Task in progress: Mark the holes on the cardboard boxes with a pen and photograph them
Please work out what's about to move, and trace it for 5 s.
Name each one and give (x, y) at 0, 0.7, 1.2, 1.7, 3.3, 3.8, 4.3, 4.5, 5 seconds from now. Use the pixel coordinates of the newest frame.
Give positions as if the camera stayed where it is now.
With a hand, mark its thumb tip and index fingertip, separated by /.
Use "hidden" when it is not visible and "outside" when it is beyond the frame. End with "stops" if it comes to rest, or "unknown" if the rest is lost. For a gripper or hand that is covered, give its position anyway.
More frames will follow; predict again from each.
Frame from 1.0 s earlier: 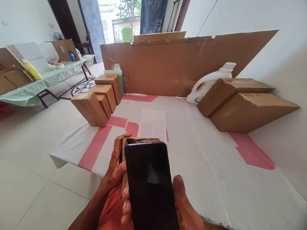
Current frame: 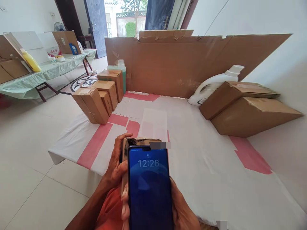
plain cardboard box with black-marked hole: (128, 148) (134, 163) (136, 153) (142, 148) (87, 119) stops
taped cardboard box with corner hole: (252, 117) (252, 117) (252, 117) (252, 117) (252, 117) (252, 117) (252, 117) (252, 117) (228, 116)
black smartphone: (150, 189) (190, 171) stops
left hand: (130, 158)/(130, 135) (124, 151)/(125, 133) (120, 138)/(126, 132) (122, 145)/(123, 136) unknown
right hand: (167, 175)/(131, 187) (197, 164)/(195, 177) (193, 172)/(197, 169) (146, 165)/(143, 159) (91, 146)/(96, 127) (253, 133)/(243, 133) (265, 119)/(264, 120) (288, 124)/(260, 126) (260, 122)/(243, 117)

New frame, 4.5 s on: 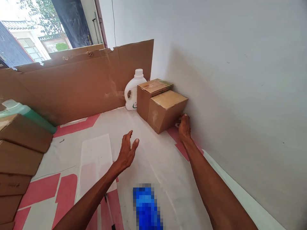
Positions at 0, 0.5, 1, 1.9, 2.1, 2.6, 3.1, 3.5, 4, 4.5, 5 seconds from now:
taped cardboard box with corner hole: (166, 111) (154, 120) (50, 194) (46, 227) (59, 217) outside outside outside outside outside outside
left hand: (137, 138)/(133, 131) (139, 125)/(137, 120) outside/(26, 219) outside outside outside outside outside outside outside outside
right hand: (187, 112)/(176, 117) (169, 126)/(162, 119) (67, 196)/(75, 174) unknown

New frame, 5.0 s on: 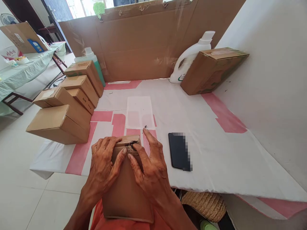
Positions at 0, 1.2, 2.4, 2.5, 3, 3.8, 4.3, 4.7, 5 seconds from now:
taped cardboard box with corner hole: (127, 182) (126, 179) (128, 179) (127, 179) (127, 179) (128, 178) (120, 183) (118, 184) (125, 181)
black smartphone: (180, 151) (180, 151) (180, 151) (180, 151) (177, 148) (179, 166) (150, 179) (146, 180) (157, 172)
black and clear pen: (145, 128) (163, 134) (172, 125) (156, 127) (146, 133) stops
left hand: (123, 149)/(124, 141) (128, 152)/(124, 140) (130, 151)/(124, 140) (129, 150)/(122, 140) (130, 149)/(122, 138) (131, 150)/(124, 139) (125, 153)/(124, 141) (123, 153)/(123, 140) (128, 150)/(121, 140)
right hand: (132, 153)/(129, 145) (155, 138)/(156, 144) (158, 131)/(157, 135) (155, 139)/(155, 141) (170, 153)/(181, 152) (179, 174)/(167, 163) (167, 165)/(132, 172) (156, 163)/(127, 171) (172, 159)/(140, 165)

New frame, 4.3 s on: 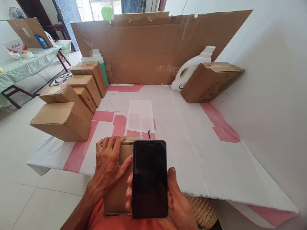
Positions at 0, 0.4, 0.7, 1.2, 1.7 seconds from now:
taped cardboard box with corner hole: (120, 181) (118, 182) (125, 180) (127, 177) (128, 169)
black smartphone: (150, 179) (145, 178) (156, 173) (180, 156) (181, 160)
left hand: (127, 152)/(125, 141) (124, 153)/(125, 140) (129, 150)/(123, 140) (131, 148)/(124, 137) (132, 141)/(127, 132)
right hand: (168, 165)/(134, 170) (157, 163)/(129, 169) (172, 161)/(141, 165) (187, 151)/(189, 164) (186, 155)/(185, 160)

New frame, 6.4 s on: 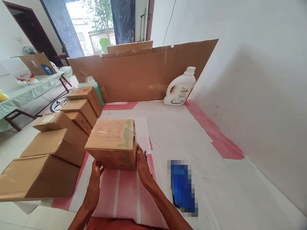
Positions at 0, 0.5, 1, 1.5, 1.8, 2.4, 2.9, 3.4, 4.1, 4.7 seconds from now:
cardboard box with green print: (113, 143) (121, 144) (127, 146) (125, 155) (125, 152) (137, 162) (130, 169) (120, 194) (117, 227) (114, 220)
black and clear pen: (146, 158) (146, 158) (146, 158) (146, 158) (146, 158) (146, 158) (146, 158) (146, 158) (146, 158) (166, 157)

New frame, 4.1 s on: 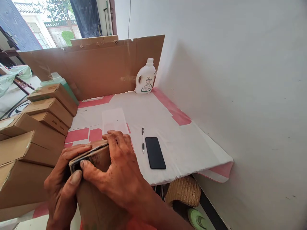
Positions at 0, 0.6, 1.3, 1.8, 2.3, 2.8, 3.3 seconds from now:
cardboard box with green print: (98, 185) (96, 183) (86, 186) (82, 190) (83, 189) (88, 186) (88, 185)
black and clear pen: (143, 141) (142, 136) (150, 125) (92, 171) (113, 162) (133, 116) (127, 146)
left hand: (80, 167)/(87, 152) (69, 156)/(78, 146) (72, 168)/(79, 149) (80, 174)/(80, 150) (82, 177)/(82, 149) (66, 173)/(72, 150) (64, 172)/(70, 150)
right hand: (79, 165)/(97, 138) (143, 144)/(144, 143) (140, 125)/(142, 127) (87, 166)/(82, 167) (101, 159)/(99, 163) (124, 118)/(127, 125) (132, 145)/(136, 146)

